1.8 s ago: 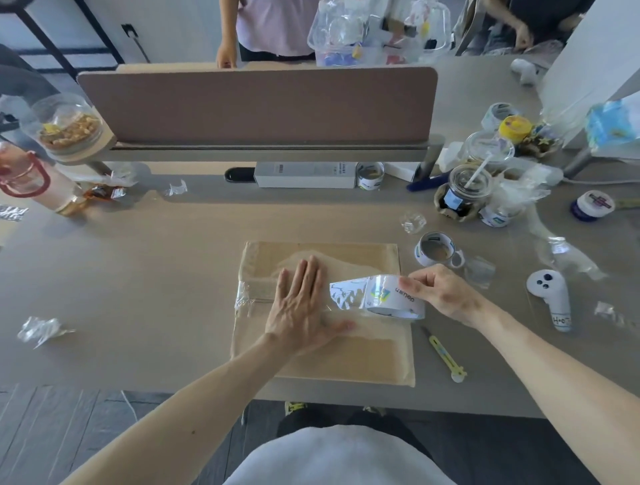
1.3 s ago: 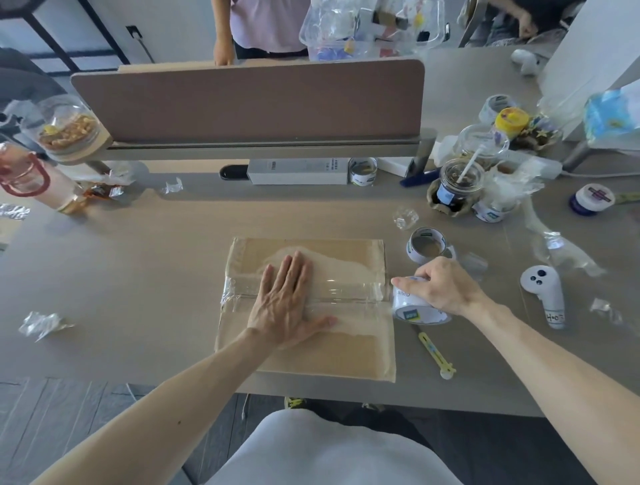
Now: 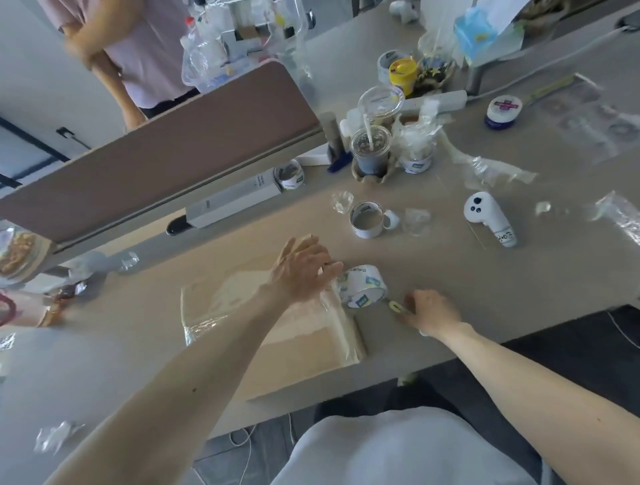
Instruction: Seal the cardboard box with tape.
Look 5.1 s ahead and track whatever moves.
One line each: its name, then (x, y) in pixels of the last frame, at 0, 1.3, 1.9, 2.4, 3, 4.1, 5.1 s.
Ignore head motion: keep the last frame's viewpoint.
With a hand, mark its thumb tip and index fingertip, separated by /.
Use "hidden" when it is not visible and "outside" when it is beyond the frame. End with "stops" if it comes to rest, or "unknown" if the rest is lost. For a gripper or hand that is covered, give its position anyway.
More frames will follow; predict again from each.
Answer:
roll of clear packing tape: (362, 286) (377, 273) (384, 265) (382, 261) (394, 246) (442, 293) (426, 296)
yellow utility knife: (400, 309) (379, 310) (357, 289) (359, 301) (381, 310) stops
left hand: (341, 263)/(334, 266) (367, 286)/(354, 275) (365, 278)/(370, 267) (365, 276)/(368, 265) (375, 261)/(377, 254) (405, 288)/(408, 269) (320, 222)/(321, 221)
right hand: (395, 313)/(409, 308) (376, 310)/(373, 314) (358, 291)/(358, 306) (363, 305)/(364, 321) (385, 315)/(403, 292) (445, 311)/(452, 285) (373, 260)/(376, 239)

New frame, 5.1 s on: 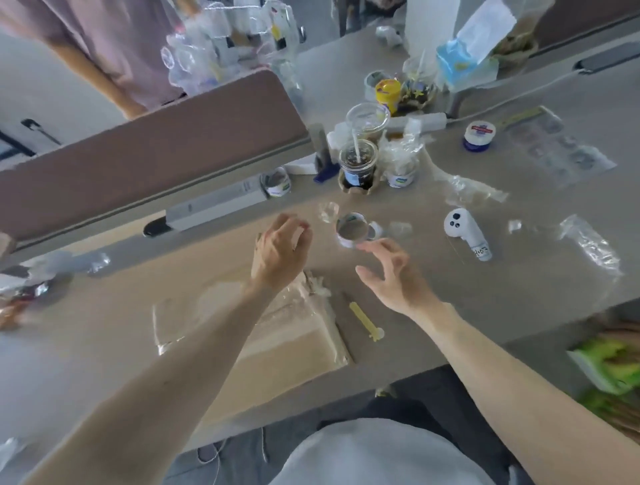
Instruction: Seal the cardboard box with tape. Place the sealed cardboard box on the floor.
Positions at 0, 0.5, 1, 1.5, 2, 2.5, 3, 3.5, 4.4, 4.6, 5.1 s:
brown cardboard box: (255, 340) (244, 334) (253, 331) (246, 335) (135, 419) outside outside outside outside outside outside
left hand: (306, 230)/(307, 229) (203, 342)/(191, 315) (186, 342)/(172, 319) (208, 355)/(176, 319) (85, 475)/(36, 455) outside outside outside outside outside outside
right hand: (358, 269)/(361, 248) (246, 328)/(248, 293) (279, 304)/(306, 262) (264, 319)/(266, 274) (142, 402)/(133, 340) outside outside outside outside outside outside

